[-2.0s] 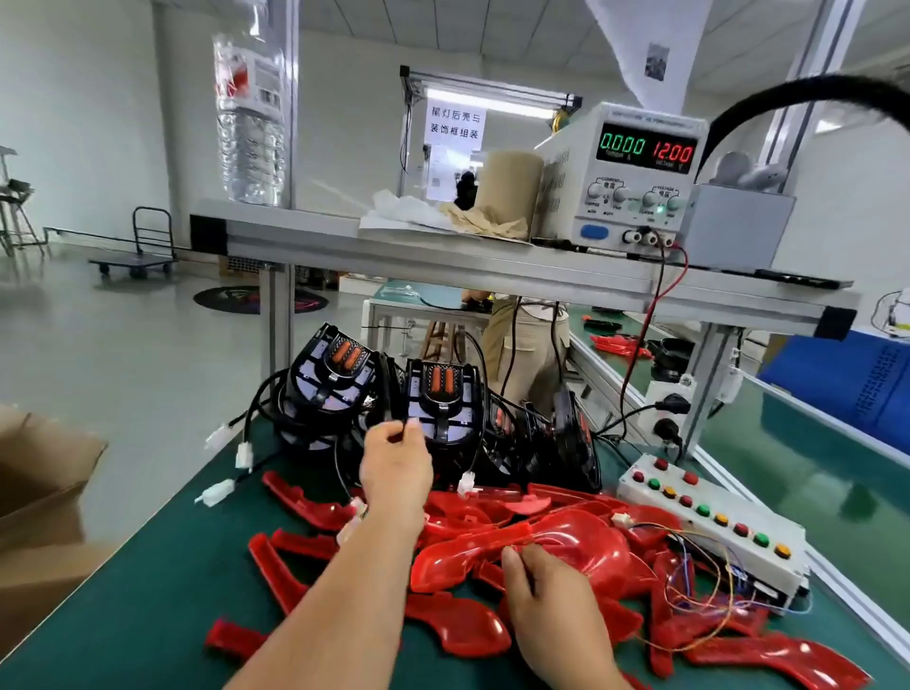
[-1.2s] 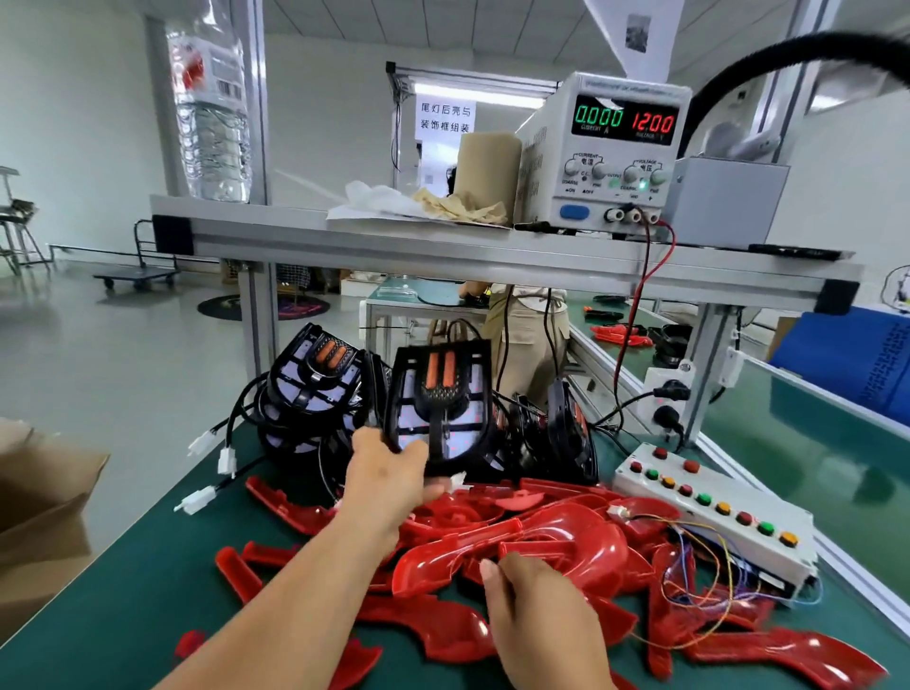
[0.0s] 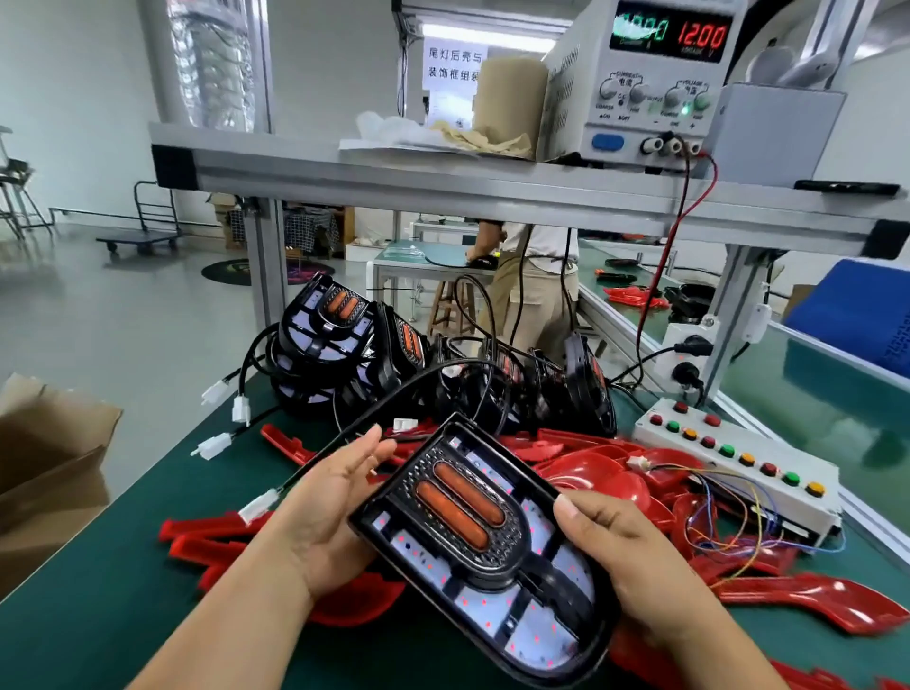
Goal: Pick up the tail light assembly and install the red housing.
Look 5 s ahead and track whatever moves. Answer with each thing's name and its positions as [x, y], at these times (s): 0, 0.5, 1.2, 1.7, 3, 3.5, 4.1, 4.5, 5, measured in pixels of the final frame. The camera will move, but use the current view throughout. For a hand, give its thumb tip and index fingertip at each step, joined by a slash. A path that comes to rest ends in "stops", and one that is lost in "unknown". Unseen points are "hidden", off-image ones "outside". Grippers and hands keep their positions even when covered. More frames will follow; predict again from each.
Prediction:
black tail light assembly with cable: [491, 548] [465, 543] [456, 467] [469, 463] [499, 471] [483, 470] [484, 474] [480, 476] [505, 440]
curved red housing piece: [640, 654] [640, 654] [623, 579] [538, 500] [544, 510] [529, 509] [530, 512] [525, 514] [513, 488]
left hand: [386, 423]/[412, 446] [427, 459]/[455, 482] [374, 419]/[442, 438] [386, 420]/[440, 423] [504, 560]/[479, 442] [462, 552]/[457, 433] [462, 549]/[462, 442] [452, 553]/[458, 450] [476, 483]/[439, 417]
right hand: [550, 495]/[511, 500] [597, 453]/[566, 502] [647, 636]/[658, 637] [601, 424]/[614, 478] [589, 442]/[548, 467] [560, 488]/[533, 471] [557, 493]/[528, 482] [553, 500]/[518, 487] [570, 483]/[540, 468]

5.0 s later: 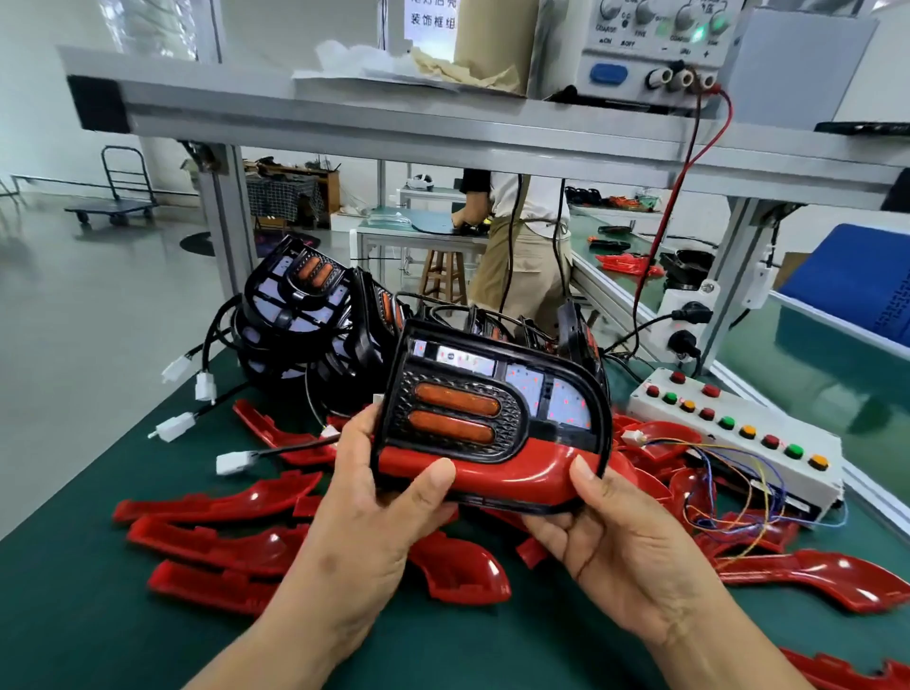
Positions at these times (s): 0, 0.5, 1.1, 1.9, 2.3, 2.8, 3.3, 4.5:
black tail light assembly with cable: [491, 420] [487, 424] [488, 426] [504, 405] [539, 390] [550, 386] [514, 410] [492, 438]
curved red housing piece: [498, 478] [495, 485] [497, 486] [511, 456] [542, 437] [551, 432] [522, 461] [508, 491]
curved red housing piece: hidden hidden hidden [438, 505] [447, 495] [365, 410] [330, 311] [539, 389]
left hand: [455, 470]/[415, 395] [441, 462]/[410, 406] [433, 462]/[438, 410] [385, 403]/[414, 380] [441, 548]/[456, 464] [319, 389]/[348, 412] [350, 284]/[299, 221] [488, 397]/[519, 358]
right hand: [564, 466]/[529, 449] [563, 467]/[520, 454] [564, 463]/[531, 456] [599, 431]/[552, 431] [632, 421]/[590, 424] [639, 419]/[590, 419] [603, 436]/[559, 440] [577, 454]/[530, 450]

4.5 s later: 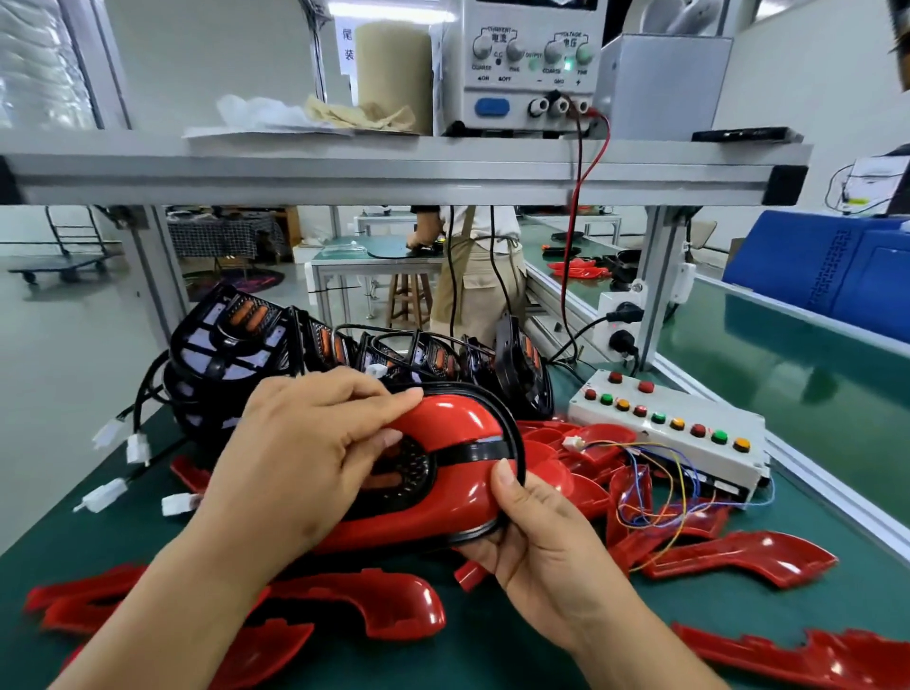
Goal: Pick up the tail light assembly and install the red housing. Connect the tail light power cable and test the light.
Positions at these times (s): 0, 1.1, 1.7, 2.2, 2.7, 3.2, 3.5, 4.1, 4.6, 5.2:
black tail light assembly with cable: [405, 469] [426, 518] [423, 517] [423, 523] [423, 514] [456, 479] [487, 514] outside outside outside
curved red housing piece: [424, 521] [444, 577] [421, 585] [419, 590] [420, 594] [445, 578] [493, 644] outside outside outside
curved red housing piece: [434, 418] [468, 461] [433, 456] [431, 461] [438, 454] [458, 429] [490, 459] [476, 620] [486, 621] [486, 621]
white test connector with colored wires: [573, 444] [573, 444] [573, 444] [573, 444] [573, 444] [573, 444] [573, 444] [573, 444] [572, 442] [528, 438]
left hand: [396, 430]/[424, 387] [426, 469]/[488, 437] [346, 453]/[344, 405] [353, 446]/[368, 436] [339, 431]/[358, 402] [188, 481]/[192, 492] [201, 468]/[179, 488] [172, 239]/[138, 202] [451, 359]/[459, 343] [496, 445]/[508, 437]
right hand: [488, 474]/[451, 475] [484, 452]/[473, 437] [490, 461]/[469, 444] [492, 466]/[476, 445] [516, 444]/[477, 446] [548, 414]/[490, 448] [571, 447]/[519, 477] [560, 588]/[564, 666] [597, 429]/[589, 427] [542, 439]/[537, 444]

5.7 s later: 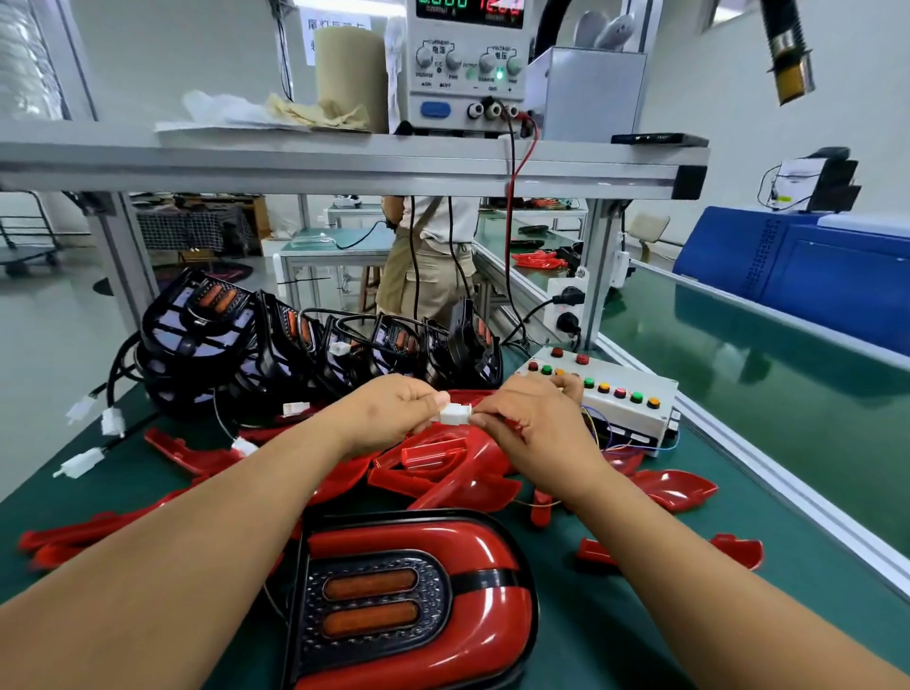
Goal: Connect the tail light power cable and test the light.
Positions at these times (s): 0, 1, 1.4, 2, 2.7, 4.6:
black tail light assembly with cable: [408, 600] [406, 611] [411, 531] [415, 524] [414, 523] [433, 528]
curved red housing piece: [431, 662] [423, 680] [427, 578] [422, 558] [418, 556] [447, 569]
curved red housing piece: [427, 541] [440, 537] [440, 483] [437, 478] [438, 476] [455, 476]
left hand: [450, 396]/[419, 426] outside/[403, 499] [398, 666]/[397, 431] [361, 472]/[366, 442] [350, 453]/[355, 432] [342, 575]/[343, 477]
right hand: [472, 411]/[472, 419] [469, 421]/[489, 443] [474, 425]/[477, 413] [483, 380]/[515, 371] [488, 382]/[516, 384] [545, 393]/[588, 401]

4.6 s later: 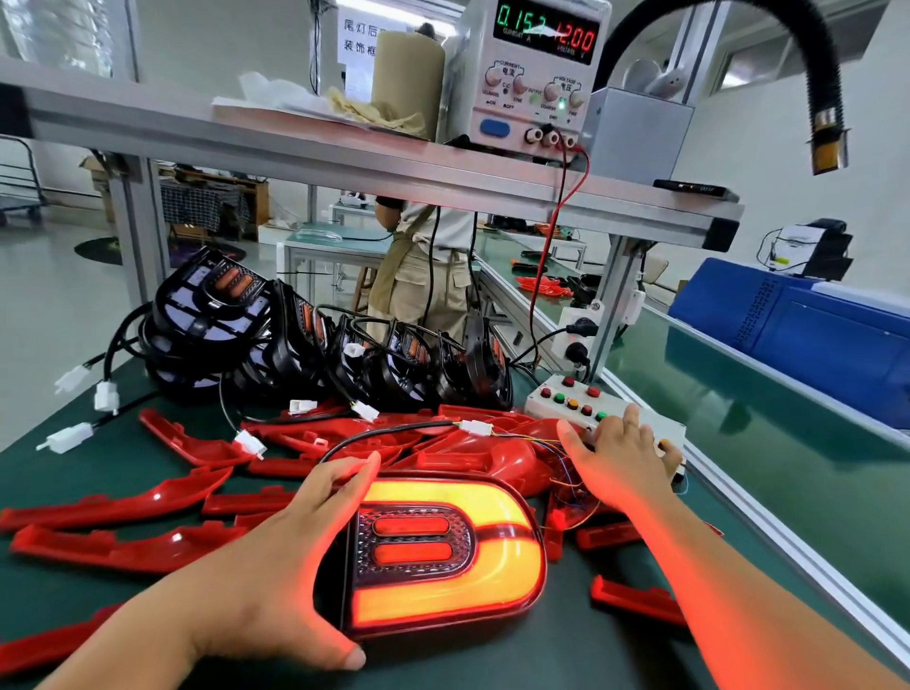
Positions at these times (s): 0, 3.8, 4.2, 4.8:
left hand: [340, 589]/[343, 484] [391, 516]/[404, 491] [363, 562]/[340, 459] [365, 659]/[382, 456]
right hand: [562, 422]/[598, 435] [504, 410]/[532, 400] stops

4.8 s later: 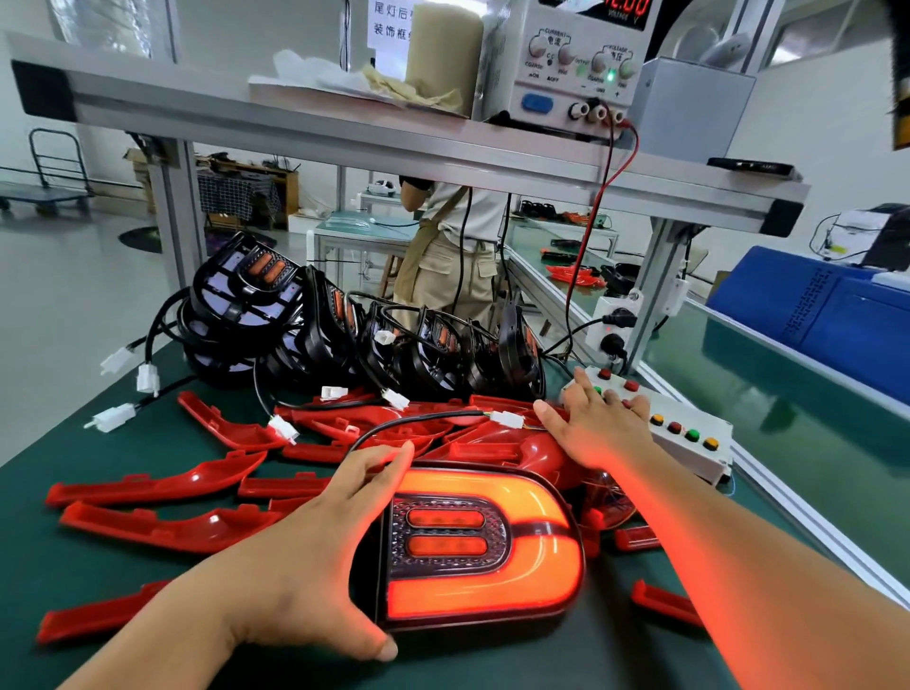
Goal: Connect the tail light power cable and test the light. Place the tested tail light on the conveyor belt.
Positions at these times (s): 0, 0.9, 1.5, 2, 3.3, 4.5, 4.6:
black tail light assembly with cable: [472, 541] [474, 539] [465, 541] [467, 543] [465, 541] [462, 378] [440, 378]
curved red housing piece: [488, 590] [486, 589] [486, 589] [486, 589] [486, 589] [469, 357] [440, 354]
curved red housing piece: [486, 488] [486, 489] [486, 489] [486, 489] [486, 489] [501, 337] [483, 339]
white test connector with colored wires: [515, 421] [512, 421] [520, 400] [513, 404] hidden hidden hidden
left hand: [398, 652]/[415, 446] [422, 500]/[417, 378] [517, 404]/[514, 375] [517, 407]/[500, 391] [475, 391]/[487, 370] [378, 349]/[396, 348] [418, 359]/[462, 359]
right hand: [536, 402]/[563, 393] [503, 421]/[530, 422] [509, 405]/[523, 389] [508, 406]/[521, 401] [504, 411]/[515, 373] [442, 379]/[462, 332] [402, 378]/[441, 332]

